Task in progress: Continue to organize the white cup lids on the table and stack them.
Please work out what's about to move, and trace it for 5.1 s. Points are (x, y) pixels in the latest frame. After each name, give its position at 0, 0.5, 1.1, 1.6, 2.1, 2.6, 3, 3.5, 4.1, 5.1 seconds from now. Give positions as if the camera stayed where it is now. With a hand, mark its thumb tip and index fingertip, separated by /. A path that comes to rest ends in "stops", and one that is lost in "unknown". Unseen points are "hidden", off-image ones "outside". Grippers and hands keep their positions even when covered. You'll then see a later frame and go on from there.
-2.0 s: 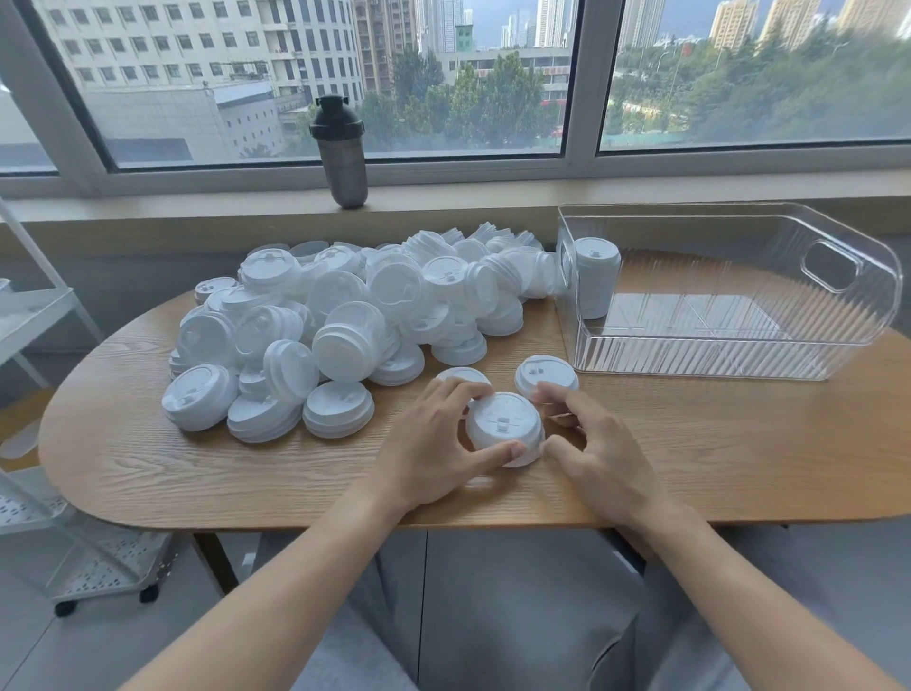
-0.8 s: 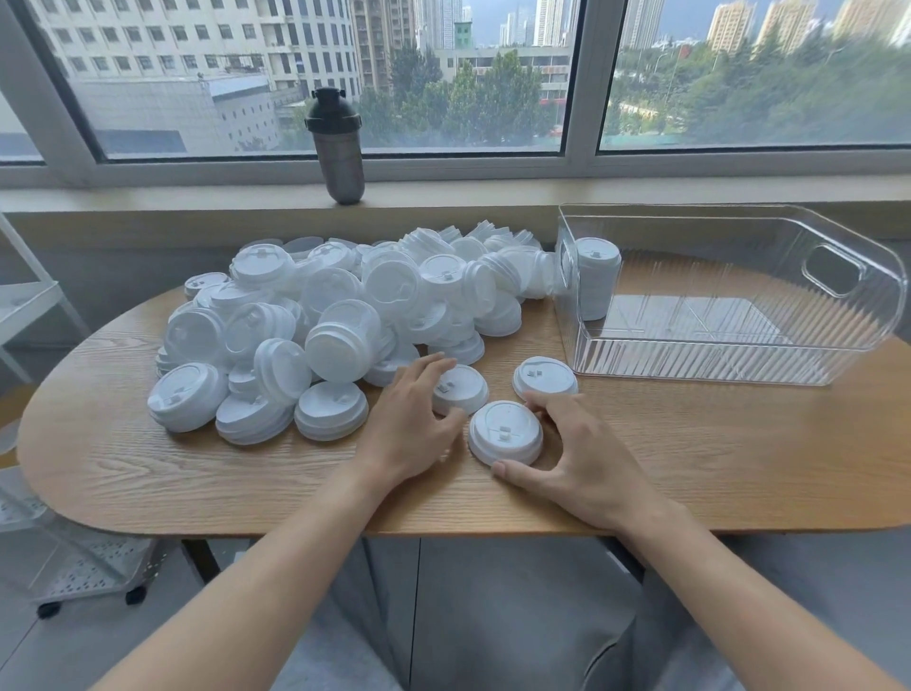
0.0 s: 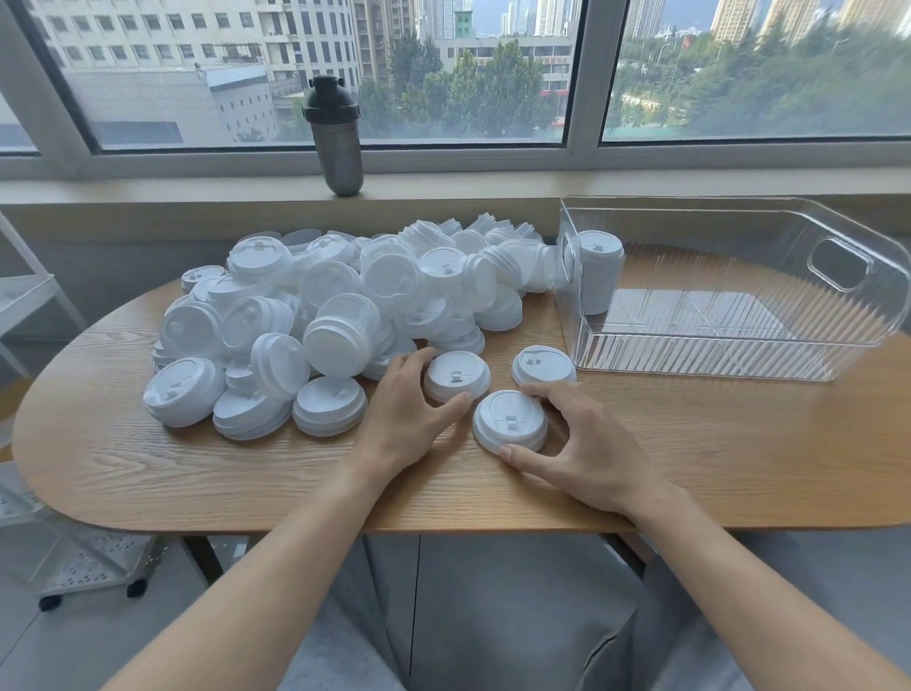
stack of white cup lids: (510, 423) (516, 439) (510, 425) (490, 402) (481, 402) (481, 410) (478, 410) (471, 390) (519, 402) (492, 416)
white cup lid: (457, 378) (508, 400) (510, 416) hidden hidden hidden hidden hidden hidden hidden
white cup lid: (544, 368) (544, 368) (544, 368) (545, 368) (540, 367) (529, 376) (534, 379) (525, 412) (532, 429) hidden
left hand: (467, 394)/(432, 349) (519, 430)/(488, 373) (529, 453)/(498, 390) (506, 433)/(475, 367) (495, 432)/(468, 368) (489, 441)/(474, 374) (492, 441)/(470, 368) (487, 418)/(458, 360) (538, 432)/(507, 367) (453, 433)/(443, 379)
right hand: (503, 453)/(522, 387) (554, 391)/(540, 374) (530, 413)/(529, 397) (532, 388)/(579, 356) (526, 370)/(570, 345) (515, 383)/(557, 345) (517, 384)/(557, 348) (523, 427)/(529, 366) (550, 392)/(535, 374) (485, 448)/(510, 375)

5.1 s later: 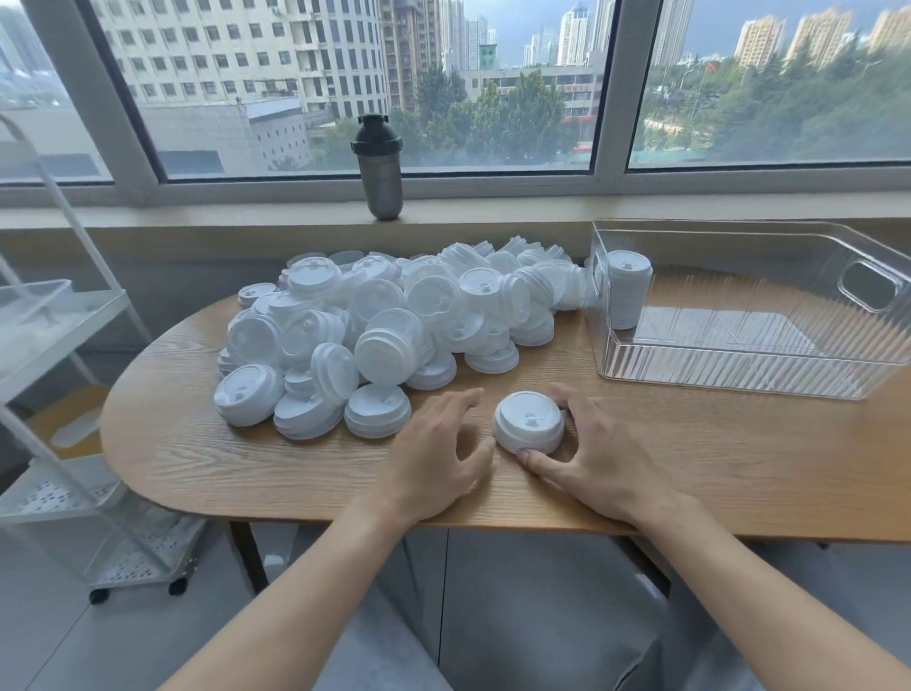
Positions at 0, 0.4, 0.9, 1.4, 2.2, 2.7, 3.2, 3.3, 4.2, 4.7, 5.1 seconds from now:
stack of white cup lids: (528, 423) (444, 430) (439, 426) (539, 419) (557, 421) (560, 433) (557, 421) (557, 421) (568, 416) stops
small bunch of white cup lids: (377, 409) (377, 409) (382, 406) (472, 410) (490, 398) (554, 408) (556, 414) (556, 415) hidden hidden hidden
white cup lid: hidden hidden hidden hidden hidden (481, 397) (481, 397) (481, 397) (496, 403) stops
left hand: (491, 438)/(482, 388) (364, 419)/(351, 385) (401, 415)/(360, 382) (473, 435)/(459, 376) (508, 419)/(478, 366) (567, 435)/(543, 367) (577, 445)/(547, 379) (577, 446)/(548, 381) (509, 413)/(496, 363) (523, 414)/(493, 362) (521, 419)/(480, 361)
right hand: (521, 453)/(544, 386) (439, 462)/(466, 384) (433, 460)/(459, 382) (536, 454)/(551, 384) (552, 454)/(572, 387) (595, 398)/(585, 378) (582, 414)/(570, 393) (581, 415)/(570, 393) (557, 438)/(577, 385) (560, 437)/(580, 384) (556, 442)/(584, 380)

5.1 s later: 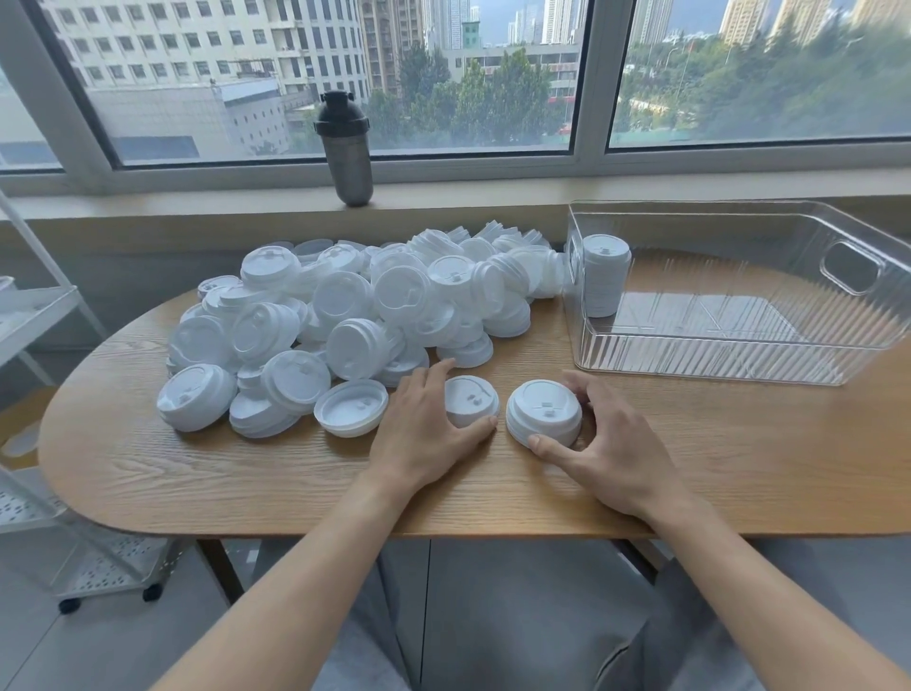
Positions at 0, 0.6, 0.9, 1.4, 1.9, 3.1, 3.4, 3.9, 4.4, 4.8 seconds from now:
stack of white cup lids: (542, 413) (540, 426) (536, 420) (534, 419) (479, 424) (515, 411) (571, 406) (565, 405) (570, 417) (569, 416)
white cup lid: (470, 400) (508, 390) (535, 406) (535, 409) hidden hidden hidden hidden hidden hidden
white cup lid: (352, 407) (352, 407) (352, 407) (352, 407) (352, 407) (431, 400) (494, 395) (490, 393) (536, 389) (554, 397)
left hand: (495, 416)/(452, 356) (515, 418)/(484, 347) (543, 436)/(522, 360) (544, 438)/(523, 371) (394, 415)/(397, 377) (452, 423)/(414, 362) (516, 425)/(478, 354) (512, 411)/(469, 343) (570, 416)/(520, 345) (549, 427)/(537, 366)
right hand: (530, 441)/(560, 374) (535, 443)/(555, 374) (576, 404)/(555, 378) (552, 420)/(549, 388) (462, 459)/(496, 377) (498, 446)/(527, 370) (553, 439)/(583, 369) (549, 441)/(581, 367) (546, 449)/(572, 370) (545, 441)/(580, 366)

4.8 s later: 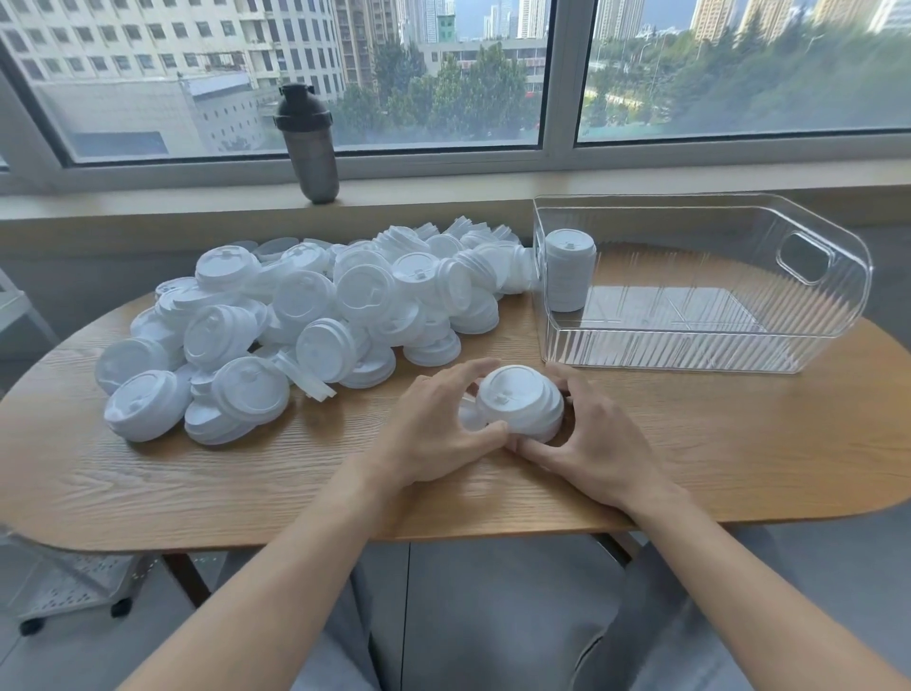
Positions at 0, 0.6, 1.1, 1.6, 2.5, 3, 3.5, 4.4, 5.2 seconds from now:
stack of white cup lids: (531, 413) (525, 410) (524, 409) (523, 410) (522, 408) (523, 416) (517, 409) (510, 409) (378, 436)
white cup lid: (471, 413) (471, 413) (471, 413) (471, 413) (448, 416) (504, 391) (516, 397) (510, 395) hidden
left hand: (511, 424)/(500, 363) (542, 428)/(514, 367) (543, 432)/(510, 375) (528, 416)/(507, 378) (458, 452)/(429, 374) (519, 419)/(483, 346) (521, 432)/(495, 353) (515, 420)/(494, 367) (305, 444)/(316, 412)
right hand: (507, 439)/(543, 362) (508, 444)/(543, 364) (507, 447)/(544, 363) (530, 407)/(537, 370) (513, 444)/(537, 366) (506, 448)/(532, 364) (509, 446)/(538, 363) (534, 406)/(531, 376) (365, 477)/(405, 376)

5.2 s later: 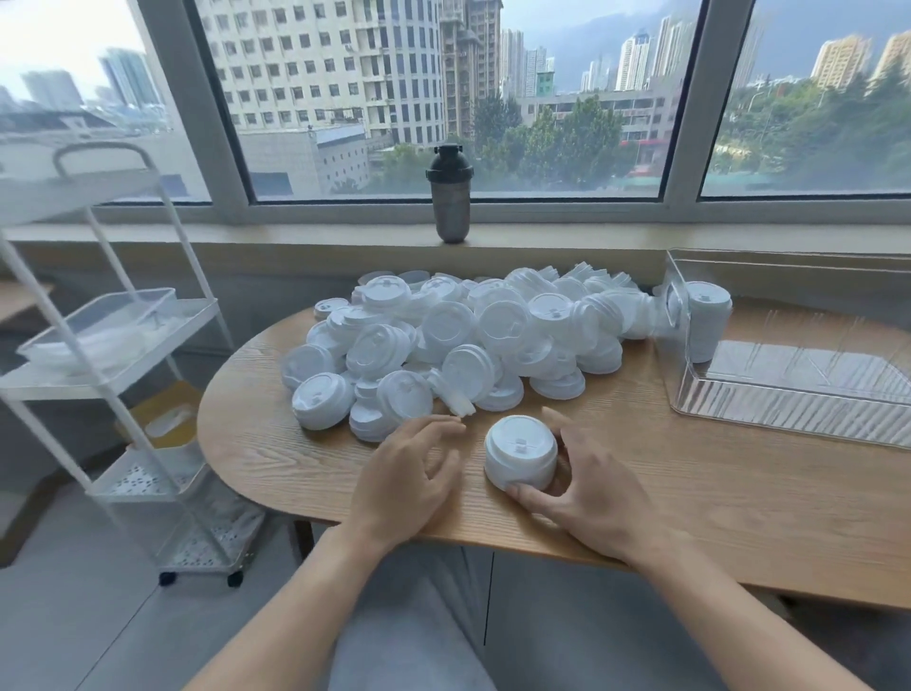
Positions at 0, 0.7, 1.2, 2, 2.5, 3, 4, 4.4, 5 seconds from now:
stack of white cup lids: (520, 454) (412, 448) (488, 447) (638, 442) (636, 443) (637, 447) (629, 458) stops
bunch of white cup lids: (323, 400) (320, 398) (387, 405) (532, 404) (518, 402) stops
white cup lid: hidden hidden hidden (564, 465) (564, 465) (564, 465) (616, 437) (617, 444) (618, 446)
left hand: (456, 452)/(465, 425) (340, 417)/(297, 371) (414, 424)/(375, 379) (554, 428)/(514, 375) (544, 418)/(493, 371) (552, 459)/(529, 422) (640, 467)/(603, 387) (629, 474)/(611, 398) (633, 471)/(613, 408)
right hand: (510, 489)/(544, 404) (405, 485)/(435, 397) (478, 486)/(509, 403) (626, 475)/(657, 405) (623, 476)/(654, 410) (624, 480)/(653, 414) (620, 494)/(637, 419) (620, 497)/(642, 415) (624, 499)/(644, 415)

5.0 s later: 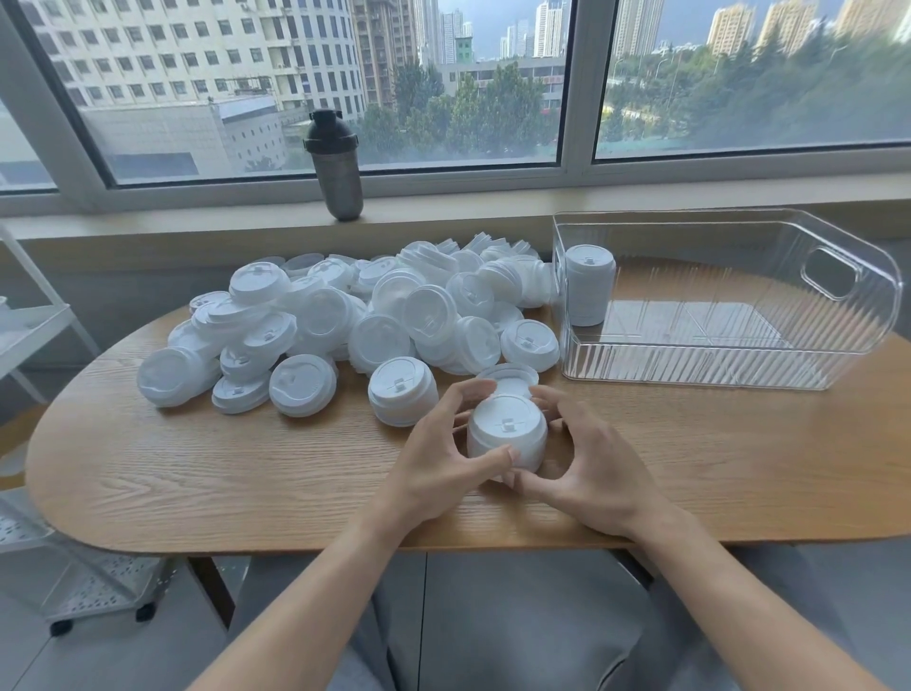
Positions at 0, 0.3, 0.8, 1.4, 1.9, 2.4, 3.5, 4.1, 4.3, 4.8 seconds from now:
stack of white cup lids: (507, 436) (505, 438) (514, 442) (547, 432) (568, 418) (561, 421) (550, 422) stops
white cup lid: (508, 379) (508, 379) (508, 379) (508, 379) (505, 374) (518, 370) (556, 393) (561, 398) (561, 400) hidden
left hand: (515, 448)/(496, 385) (510, 440)/(485, 390) (508, 446)/(495, 393) (498, 421)/(476, 368) (526, 405)/(484, 349) (531, 409)/(498, 350) (553, 444)/(520, 364) (562, 435)/(533, 374) (561, 434)/(534, 380) (518, 394)/(521, 372)
right hand: (507, 478)/(528, 388) (528, 429)/(523, 399) (513, 456)/(532, 387) (556, 444)/(563, 402) (567, 427)/(582, 396) (561, 428)/(577, 392) (542, 460)/(574, 378) (559, 445)/(573, 381) (575, 421)/(564, 387) (540, 458)/(566, 378)

